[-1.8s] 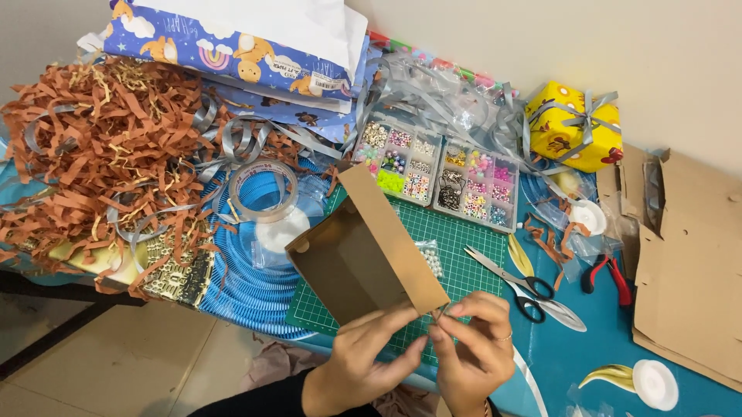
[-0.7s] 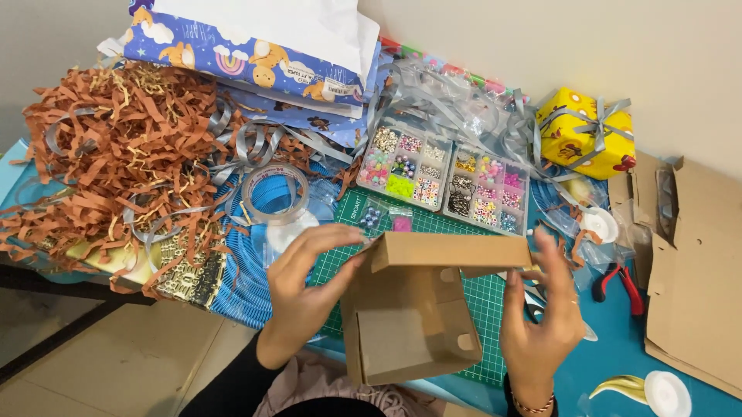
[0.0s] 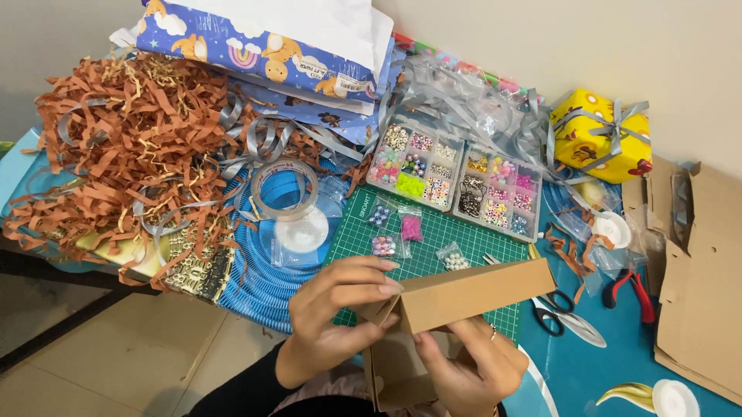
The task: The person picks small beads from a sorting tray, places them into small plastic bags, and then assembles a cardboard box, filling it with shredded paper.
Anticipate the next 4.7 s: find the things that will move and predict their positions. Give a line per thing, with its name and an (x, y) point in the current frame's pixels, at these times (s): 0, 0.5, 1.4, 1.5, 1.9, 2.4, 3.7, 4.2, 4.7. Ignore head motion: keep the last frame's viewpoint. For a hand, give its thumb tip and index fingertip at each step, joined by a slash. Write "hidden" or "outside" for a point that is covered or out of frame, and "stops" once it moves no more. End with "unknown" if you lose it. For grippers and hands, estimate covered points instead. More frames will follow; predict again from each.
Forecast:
brown cardboard box: (435, 330) (433, 325) (439, 322) (439, 321) (441, 321) (441, 320) (431, 323) (429, 272) (392, 249)
left hand: (391, 313)/(386, 289) (380, 312)/(377, 307) (386, 329)/(381, 330) (385, 328)/(380, 331) (379, 331)/(367, 340) (380, 333)/(367, 348) (385, 340)/(388, 299) (379, 222)/(372, 165) (203, 234)/(96, 191)
right hand: (423, 324)/(442, 309) (415, 321)/(432, 304) (400, 339)/(410, 330) (398, 334)/(408, 327) (409, 321)/(410, 340) (405, 317)/(406, 330) (390, 322)/(395, 316) (444, 302)/(430, 295) (333, 306)/(319, 298)

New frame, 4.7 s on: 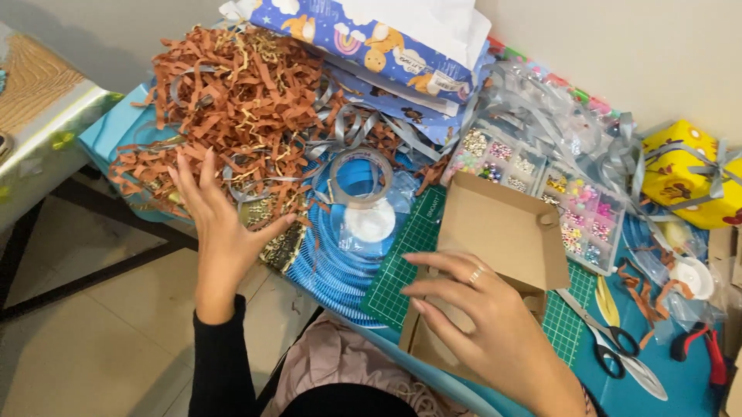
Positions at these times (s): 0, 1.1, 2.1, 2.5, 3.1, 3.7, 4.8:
bunch of orange and cream shredded paper: (253, 79) (253, 79) (253, 79) (253, 79) (230, 79) outside outside
short silver ribbon: (249, 191) outside hidden hidden hidden hidden hidden
tangle of silver ribbons: (351, 125) (351, 125) (457, 75) (367, 114) (369, 157) stops
long curled silver ribbon: (189, 85) (189, 85) (189, 85) (189, 85) (189, 85) hidden outside
left hand: (290, 205)/(209, 148) (210, 166)/(204, 166) (275, 158)/(264, 112) (128, 62)/(157, 67) (247, 110)/(188, 47) (234, 103)/(188, 58) outside
right hand: (419, 298)/(403, 288) (559, 1)/outside (549, 6)/outside (394, 24)/outside (270, 97)/(230, 52) outside outside

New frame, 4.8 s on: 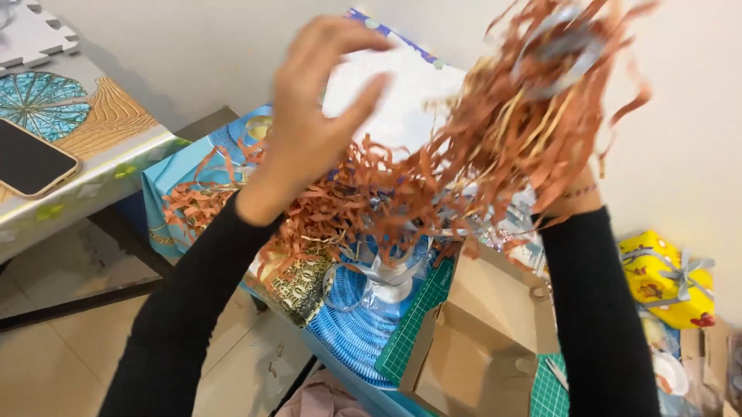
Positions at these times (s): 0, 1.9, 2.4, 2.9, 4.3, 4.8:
bunch of orange and cream shredded paper: (533, 110) (652, 238) (595, 345) (470, 356) (476, 370) (484, 372)
long curled silver ribbon: (559, 52) (440, 188) (448, 196) (456, 205) (400, 158) (400, 158)
left hand: (391, 77)/(389, 52) (457, 195)/(495, 180) unknown
right hand: (493, 84)/(487, 75) (611, 192)/(585, 191) (609, 265)/(579, 270) (515, 395)/(488, 358) (505, 390)/(495, 369) (506, 317)/(498, 298)

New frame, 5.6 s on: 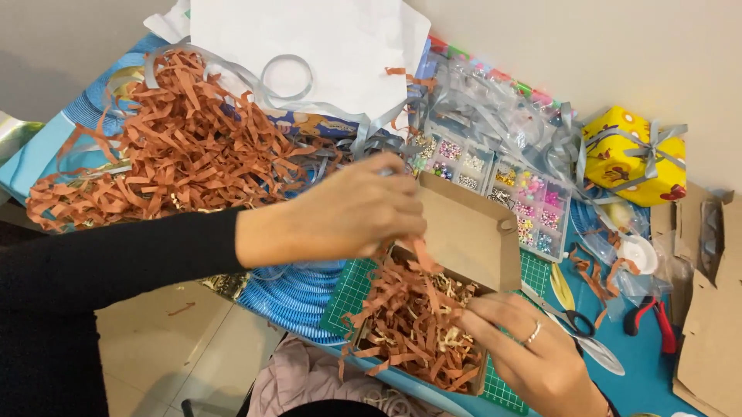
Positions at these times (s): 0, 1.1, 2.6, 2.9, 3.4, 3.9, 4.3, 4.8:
bunch of orange and cream shredded paper: (417, 324) (426, 324) (408, 329) (406, 326) (408, 326) (426, 304) (433, 306) (434, 315)
left hand: (417, 247)/(408, 249) (406, 356)/(378, 319) (375, 260)/(363, 268) (366, 236)/(362, 239) (336, 198)/(334, 216) (338, 263)/(348, 239) (353, 282)/(347, 275) (383, 276)/(387, 261)
right hand: (474, 337)/(461, 308) (452, 344)/(435, 338) (393, 274)/(404, 261) (416, 280)/(421, 259) (443, 307)/(439, 295) (377, 389)/(348, 341) (388, 371)/(366, 356) (448, 312)/(434, 297)

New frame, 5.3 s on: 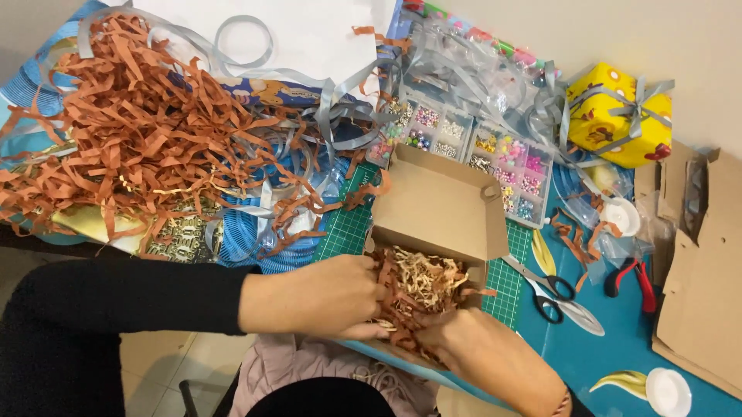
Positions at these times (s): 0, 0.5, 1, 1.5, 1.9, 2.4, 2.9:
brown cardboard box: (431, 249) (431, 249) (409, 263) (400, 260) (387, 258) (354, 243) (363, 243)
bunch of orange and cream shredded paper: (417, 295) (420, 310) (410, 315) stops
left hand: (390, 330)/(363, 310) (403, 314)/(409, 292) (368, 395)/(363, 267) (373, 365)/(356, 270) (366, 360)/(336, 271) (342, 353)/(305, 259) (290, 353)/(316, 286)
right hand: (440, 340)/(436, 348) (461, 326)/(437, 313) (465, 357)/(484, 290) (450, 344)/(454, 345) (455, 381)/(433, 355) (448, 295)/(464, 276) (460, 294)/(460, 286)

